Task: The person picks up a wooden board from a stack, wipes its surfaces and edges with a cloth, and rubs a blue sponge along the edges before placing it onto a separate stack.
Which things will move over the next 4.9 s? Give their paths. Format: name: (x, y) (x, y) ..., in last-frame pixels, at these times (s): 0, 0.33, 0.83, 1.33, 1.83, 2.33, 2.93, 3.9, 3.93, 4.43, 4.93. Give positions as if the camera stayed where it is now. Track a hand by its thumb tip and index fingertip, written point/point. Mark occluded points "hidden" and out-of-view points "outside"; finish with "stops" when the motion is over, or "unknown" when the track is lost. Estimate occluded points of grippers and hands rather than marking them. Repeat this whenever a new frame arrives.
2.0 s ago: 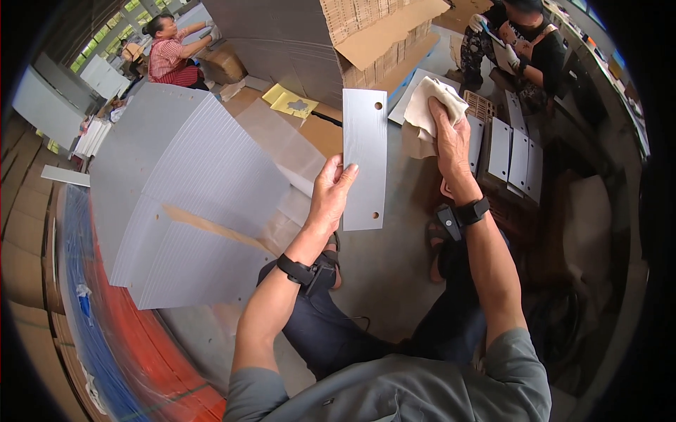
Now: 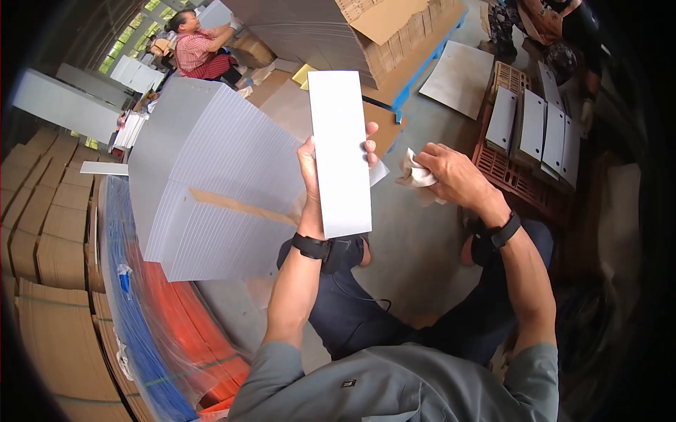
grey board with two holes: (341, 156) (350, 135) (332, 163) (383, 181) (344, 185) (209, 232) (177, 230) (164, 224) stops
off-white cloth: (418, 174) (414, 167) (412, 140) (446, 84) (419, 131) (432, 134) (427, 135) (486, 123) (495, 115) (591, 161) (585, 161)
left hand: (314, 136)/(357, 118) (371, 151)/(318, 106) (362, 171)/(303, 124) (395, 193)/(348, 143) (310, 154)/(328, 151) (176, 243)/(184, 229) (173, 247)/(179, 242) (303, 181)/(312, 184) (313, 175)/(323, 177) (482, 139)/(475, 145) (476, 132)/(471, 135)
right hand: (432, 182)/(419, 165) (425, 178)/(418, 161) (415, 159)/(415, 133) (443, 84)/(444, 73) (421, 114)/(414, 113) (428, 117)/(421, 117) (421, 121)/(415, 118) (491, 107)/(484, 101) (502, 101)/(496, 94) (605, 150)/(603, 147) (596, 152)/(594, 146)

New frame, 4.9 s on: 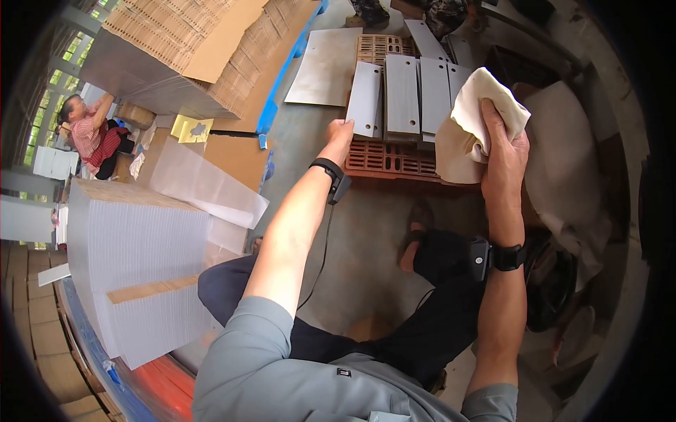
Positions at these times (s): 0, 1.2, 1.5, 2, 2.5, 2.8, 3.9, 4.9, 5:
grey board with two holes: (365, 98) (342, 272) (307, 264) (306, 271) (287, 262) (289, 259) (262, 260) (290, 278) (292, 274)
off-white cloth: (477, 124) (382, 130) (347, 123) (359, 124) (296, 232) (301, 197) (275, 292) (383, 114) (373, 117)
left hand: (357, 124)/(355, 128) (334, 237)/(380, 241) (321, 249)/(344, 225) (326, 265)/(330, 227) (272, 233)/(313, 219) (268, 224)/(307, 211) (271, 265)/(298, 248) (264, 267)/(323, 250) (264, 262)/(323, 246)
right hand: (491, 108)/(488, 99) (364, 136)/(367, 123) (339, 131)/(348, 113) (359, 127)/(362, 111) (311, 237)/(293, 206) (315, 198)/(300, 183) (294, 286)/(258, 264) (378, 121)/(392, 93) (371, 125)/(392, 83)

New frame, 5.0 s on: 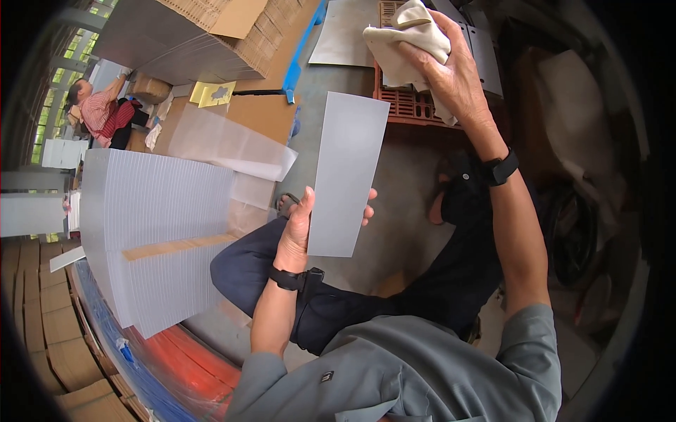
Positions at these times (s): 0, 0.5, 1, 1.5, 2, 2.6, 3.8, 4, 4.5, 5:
grey board with two holes: (344, 175) (344, 162) (357, 176) (343, 155) (326, 153) (276, 144) (332, 160) (329, 163) (320, 158) (313, 154)
off-white cloth: (407, 44) (330, 168) (382, 135) (336, 218) (357, 132) (386, 250) (327, 56) (310, 94) (308, 90) (303, 188)
left hand: (302, 187)/(359, 177) (308, 168)/(359, 165) (322, 173)/(371, 176) (305, 159)/(355, 151) (289, 155)/(336, 142) (239, 160)/(287, 125) (290, 167)/(346, 152) (290, 164)/(343, 151) unknown
right hand: (406, 49)/(421, 17) (349, 160)/(329, 142) (395, 142)/(380, 121) (355, 217)/(332, 205) (370, 143)/(354, 118) (394, 249)/(372, 244) (338, 69)/(336, 34) (319, 114)/(313, 75) (314, 114)/(314, 72) (319, 181)/(298, 175)

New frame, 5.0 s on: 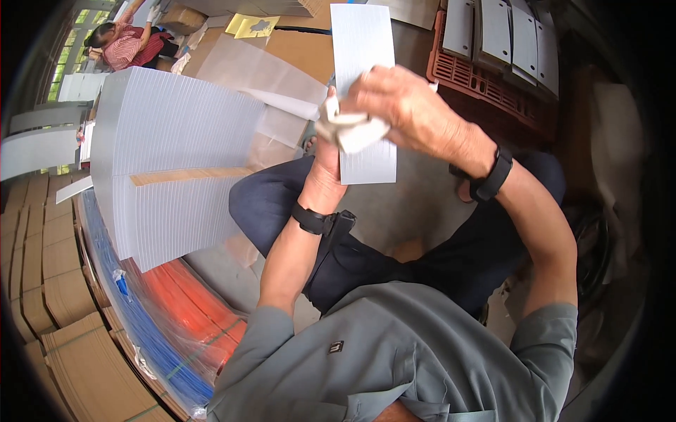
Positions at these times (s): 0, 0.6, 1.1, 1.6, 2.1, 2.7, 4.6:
grey board with two holes: (365, 95) (340, 94) (374, 101) (418, 136) (394, 117) (290, 85) (116, 227)
grey board with two holes: (458, 25) (458, 25) (458, 25) (458, 25) (458, 25) (458, 25) (441, 20)
off-white cloth: (351, 127) (420, 201) (392, 148) (451, 6) (379, 105) (435, 180) (451, 130)
left hand: (326, 91)/(381, 86) (314, 86)/(327, 85) (348, 101)/(355, 88) (395, 130)/(402, 120) (370, 107)/(373, 93) (284, 88)/(290, 85) (434, 42)/(424, 48)
right hand: (369, 124)/(349, 112) (432, 209)/(412, 194) (407, 152)/(390, 132) (455, 13)/outside (392, 105)/(378, 84) (443, 178)/(423, 173) (474, 139)/(468, 116)

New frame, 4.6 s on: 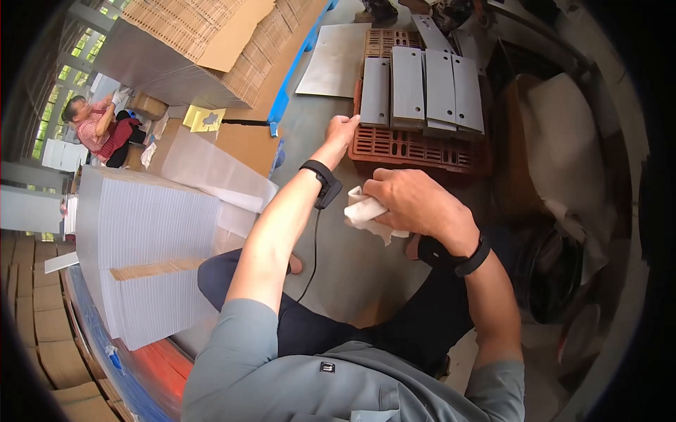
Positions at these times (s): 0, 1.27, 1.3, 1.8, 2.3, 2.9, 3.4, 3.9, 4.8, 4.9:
grey board with two holes: (375, 91) (327, 190) (319, 190) (307, 180) (315, 189) (263, 184) (285, 202) (285, 215) (289, 221) (276, 216)
off-white cloth: (369, 214) (394, 101) (392, 99) (362, 134) (347, 141) (338, 271) (316, 187) (305, 194) (288, 204) (295, 256)
left hand: (369, 117)/(362, 124) (298, 237)/(300, 222) (293, 238)/(295, 223) (287, 237)/(287, 220) (301, 232)/(303, 213) (265, 213)/(266, 201) (286, 236)/(303, 222) (257, 228)/(304, 211) (261, 227)/(307, 222) (253, 225)/(295, 214)
right hand: (392, 217)/(384, 198) (393, 95)/(399, 90) (392, 97)/(398, 92) (351, 122)/(346, 127) (326, 143)/(330, 137) (338, 265)/(324, 264) (293, 203)/(291, 191) (290, 209)/(293, 190) (292, 219)/(274, 208) (300, 267)/(280, 262)

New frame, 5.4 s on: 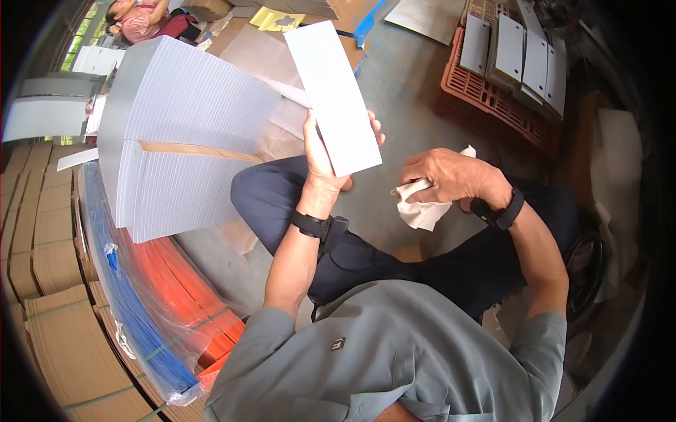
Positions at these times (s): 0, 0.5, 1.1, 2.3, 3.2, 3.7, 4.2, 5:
grey board with two holes: (336, 100) (353, 127) (351, 151) (309, 86) (340, 93) (341, 94) stops
off-white cloth: (420, 205) (375, 166) (320, 87) (325, 47) stops
blue sponge: hidden hidden hidden (368, 48) (355, 31) (352, 35) (357, 39) (358, 38)
left hand: (309, 109)/(362, 105) (334, 125)/(351, 129) (325, 160)/(331, 160) (294, 91)/(291, 99) (317, 95)/(318, 106) (320, 93)/(318, 107) (326, 94)/(324, 107) (325, 93)/(324, 105)
right hand: (414, 203)/(404, 189) (390, 167)/(384, 140) (335, 77)/(328, 56) (374, 47)/(364, 44) (357, 31)/(353, 34) (351, 41)/(351, 36) (357, 45)/(357, 40) (357, 44)/(357, 39)

